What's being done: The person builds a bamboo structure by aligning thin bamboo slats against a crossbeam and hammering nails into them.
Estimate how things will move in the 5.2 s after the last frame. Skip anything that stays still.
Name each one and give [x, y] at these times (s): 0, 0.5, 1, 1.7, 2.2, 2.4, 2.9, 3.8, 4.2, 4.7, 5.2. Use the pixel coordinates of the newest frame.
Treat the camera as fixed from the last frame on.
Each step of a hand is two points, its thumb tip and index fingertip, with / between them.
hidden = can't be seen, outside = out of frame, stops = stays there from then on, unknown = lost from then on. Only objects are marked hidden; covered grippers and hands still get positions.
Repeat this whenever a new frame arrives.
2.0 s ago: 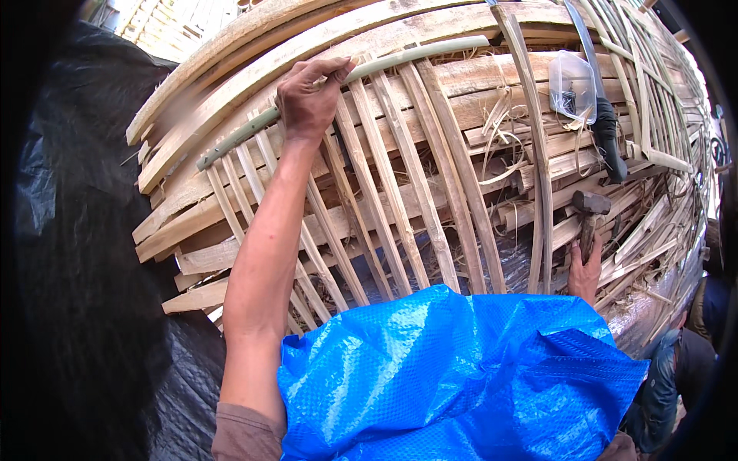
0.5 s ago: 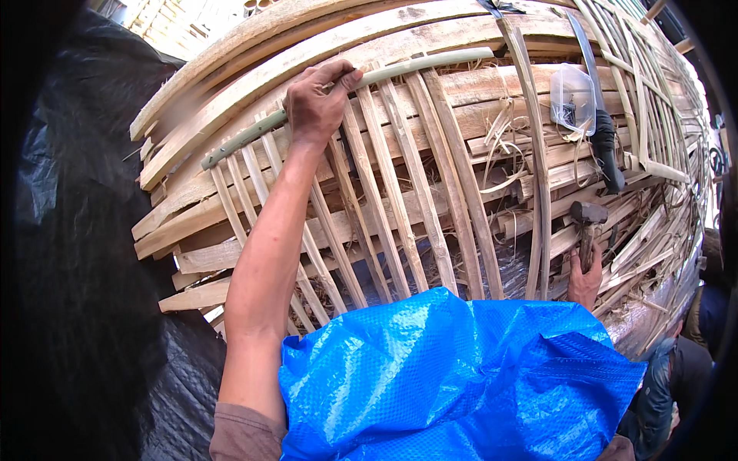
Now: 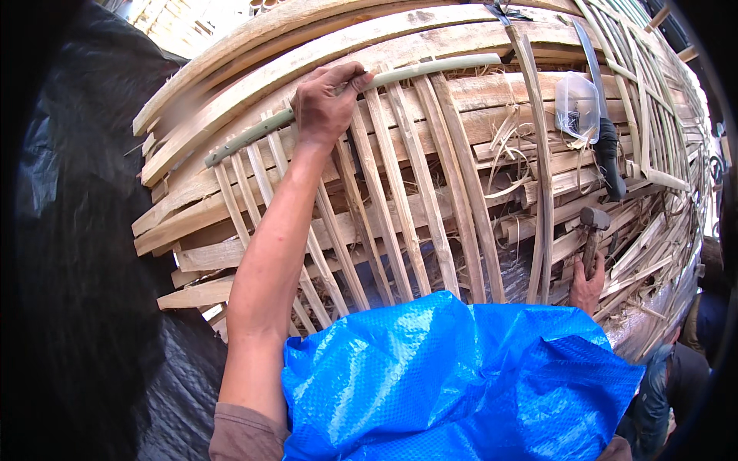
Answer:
hammer with wooden handle: [592, 240] [571, 195] [518, 144] [416, 98] [411, 87] [408, 92] [415, 79] [433, 95] [430, 91] [406, 86] [410, 82]
right hand: [579, 256]/[587, 248] [551, 212]/[561, 199] [503, 169]/[504, 158] [394, 114]/[400, 113] [389, 103]/[398, 103] [393, 105]/[401, 104] [395, 94]/[401, 95] [416, 113]/[421, 110] [415, 108]/[421, 106] [391, 101]/[399, 102] [395, 98]/[405, 100]

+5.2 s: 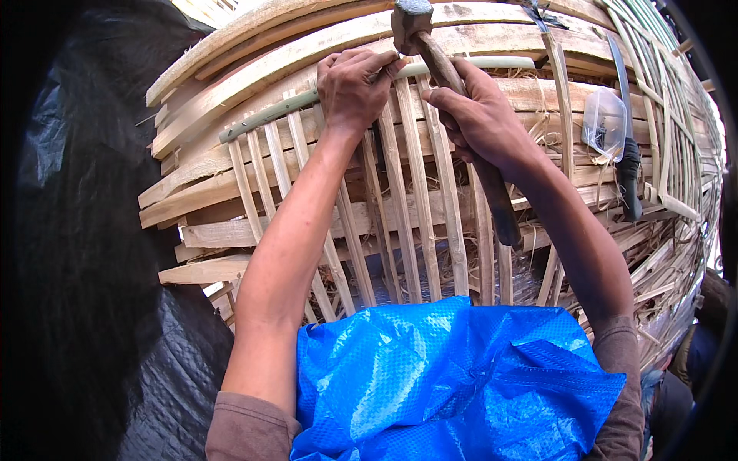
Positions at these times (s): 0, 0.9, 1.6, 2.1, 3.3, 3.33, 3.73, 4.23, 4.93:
hammer with wooden handle: [445, 76] [449, 78] [433, 69] [436, 67] [458, 47] [453, 51] [438, 64] [451, 40] [445, 67]
right hand: [428, 90]/[437, 94] [431, 93]/[439, 95] [415, 86]/[425, 87] [417, 83]/[424, 80] [427, 62]/[435, 64] [423, 71]/[432, 73] [422, 72]/[427, 72] [430, 67]/[436, 67] [425, 82]/[430, 76]

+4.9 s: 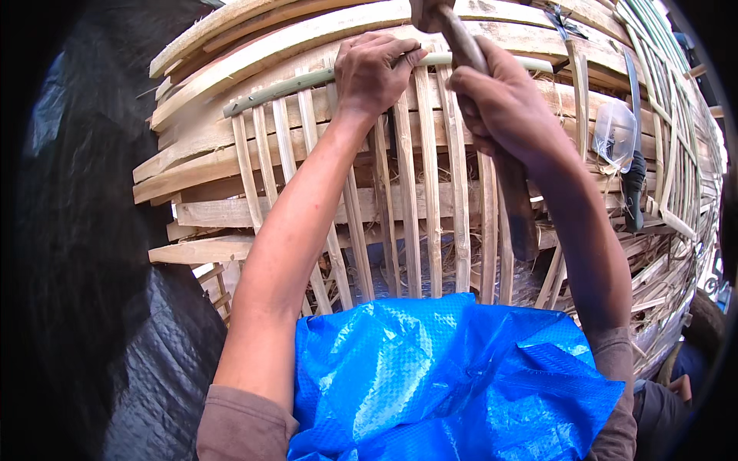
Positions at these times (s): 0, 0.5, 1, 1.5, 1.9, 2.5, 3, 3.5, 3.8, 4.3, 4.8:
hammer with wooden handle: [468, 55] [531, 144] [555, 105] [492, 58] [473, 59] [476, 44] [486, 19] [521, 1] [485, 12] [528, 1] [467, 30]
left hand: [424, 50]/[415, 43] [423, 58]/[411, 39] [398, 42]/[411, 35] [394, 39]/[415, 38] [393, 44]/[410, 41] [393, 43]/[416, 40] [390, 43]/[417, 40] [388, 44]/[418, 39] [392, 41]/[416, 39] stops
right hand: [447, 68]/[451, 63] [471, 23]/[475, 28] [534, 128]/[534, 106] [478, 72]/[478, 65] [458, 69]/[472, 65] [462, 56]/[474, 58] [461, 34]/[472, 33] [481, 2]/[478, 3] [463, 24]/[469, 8] [481, 6]/outside [462, 43]/[465, 21]

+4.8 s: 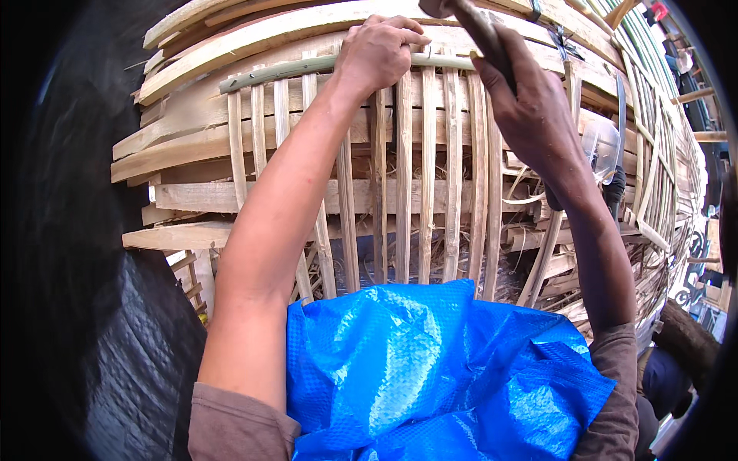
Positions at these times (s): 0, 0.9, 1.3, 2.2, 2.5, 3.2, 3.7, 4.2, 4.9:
hammer with wooden handle: [487, 44] [476, 64] [476, 61] [534, 38] [482, 52] [512, 38] [545, 43] [533, 165] [506, 171]
left hand: [401, 43]/[419, 42] [410, 36]/[418, 32] [404, 36]/[414, 37] [415, 40]/[406, 23] [410, 35]/[404, 17] [395, 39]/[392, 21] [415, 39]/[410, 26] [405, 47]/[418, 37] [425, 54]/[421, 45]
right hand: [481, 55]/[486, 35] [473, 77]/[480, 67] [477, 77]/[482, 64] [497, 28]/[505, 14] [489, 67]/[494, 56] [483, 50]/[488, 29] [517, 36]/[514, 20] [522, 180]/[524, 167] [498, 186]/[500, 173]

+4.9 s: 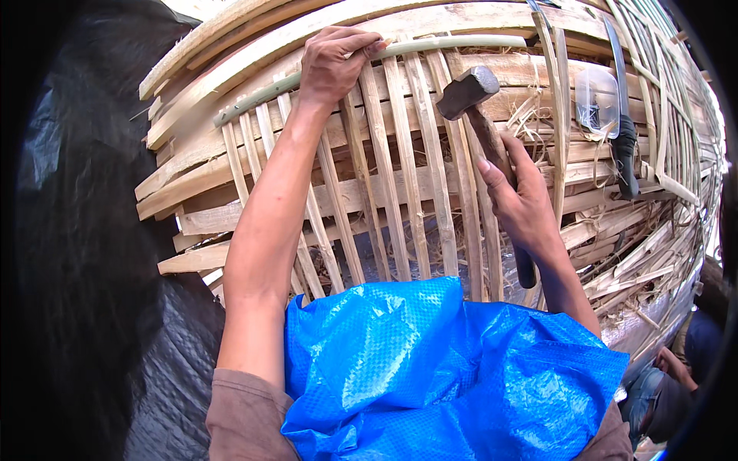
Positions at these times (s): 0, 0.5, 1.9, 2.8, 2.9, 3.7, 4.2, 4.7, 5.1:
hammer with wooden handle: [490, 144] [487, 158] [499, 168] [464, 48] [436, 42] [449, 76] [415, 114] [421, 46] [409, 41]
left hand: [384, 45]/[380, 37] [401, 66]/[382, 27] [386, 65]/[364, 42] [358, 36]/[357, 21] [358, 37]/[359, 25] [354, 37]/[370, 34] [355, 37]/[369, 32] [356, 37]/[356, 28] [353, 40]/[356, 28]
right hand: [481, 162]/[486, 147] [477, 176]/[482, 157] [492, 185]/[494, 165] [446, 64]/[454, 52] [423, 59]/[435, 43] [435, 96]/[451, 79] [401, 142]/[425, 110] [413, 62]/[424, 42] [406, 61]/[413, 34]

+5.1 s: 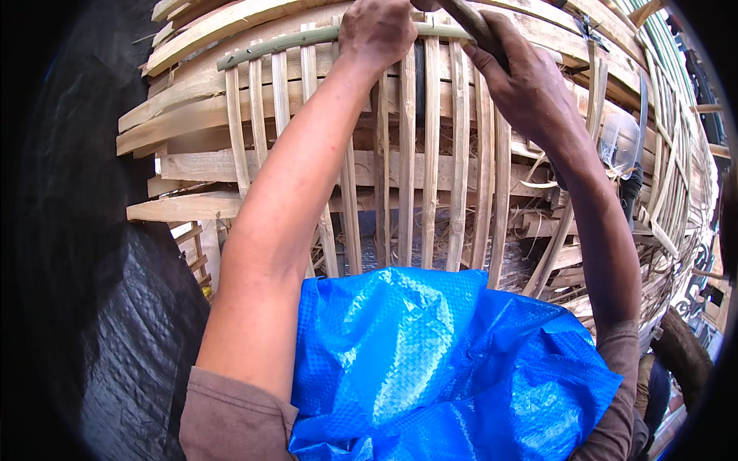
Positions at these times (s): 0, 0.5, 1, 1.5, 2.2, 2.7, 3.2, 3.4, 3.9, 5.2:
hammer with wooden handle: [475, 29] [484, 33] [504, 21] [521, 12] [483, 36] [478, 43] [512, 42] [571, 149] [553, 239] [471, 266]
left hand: [404, 10]/outside [397, 3]/outside [397, 4]/outside [398, 10]/outside [397, 1]/outside outside outside outside [457, 27]/[446, 9] [464, 61]/[453, 34]
right hand: [468, 47]/[480, 24] [479, 42]/[490, 30] [494, 28]/[503, 18] [497, 1]/outside [498, 40]/[508, 34] [487, 59]/[495, 52] [512, 59]/[527, 58] [562, 173]/[567, 162] [538, 260]/[546, 243] [468, 289]/[470, 265]

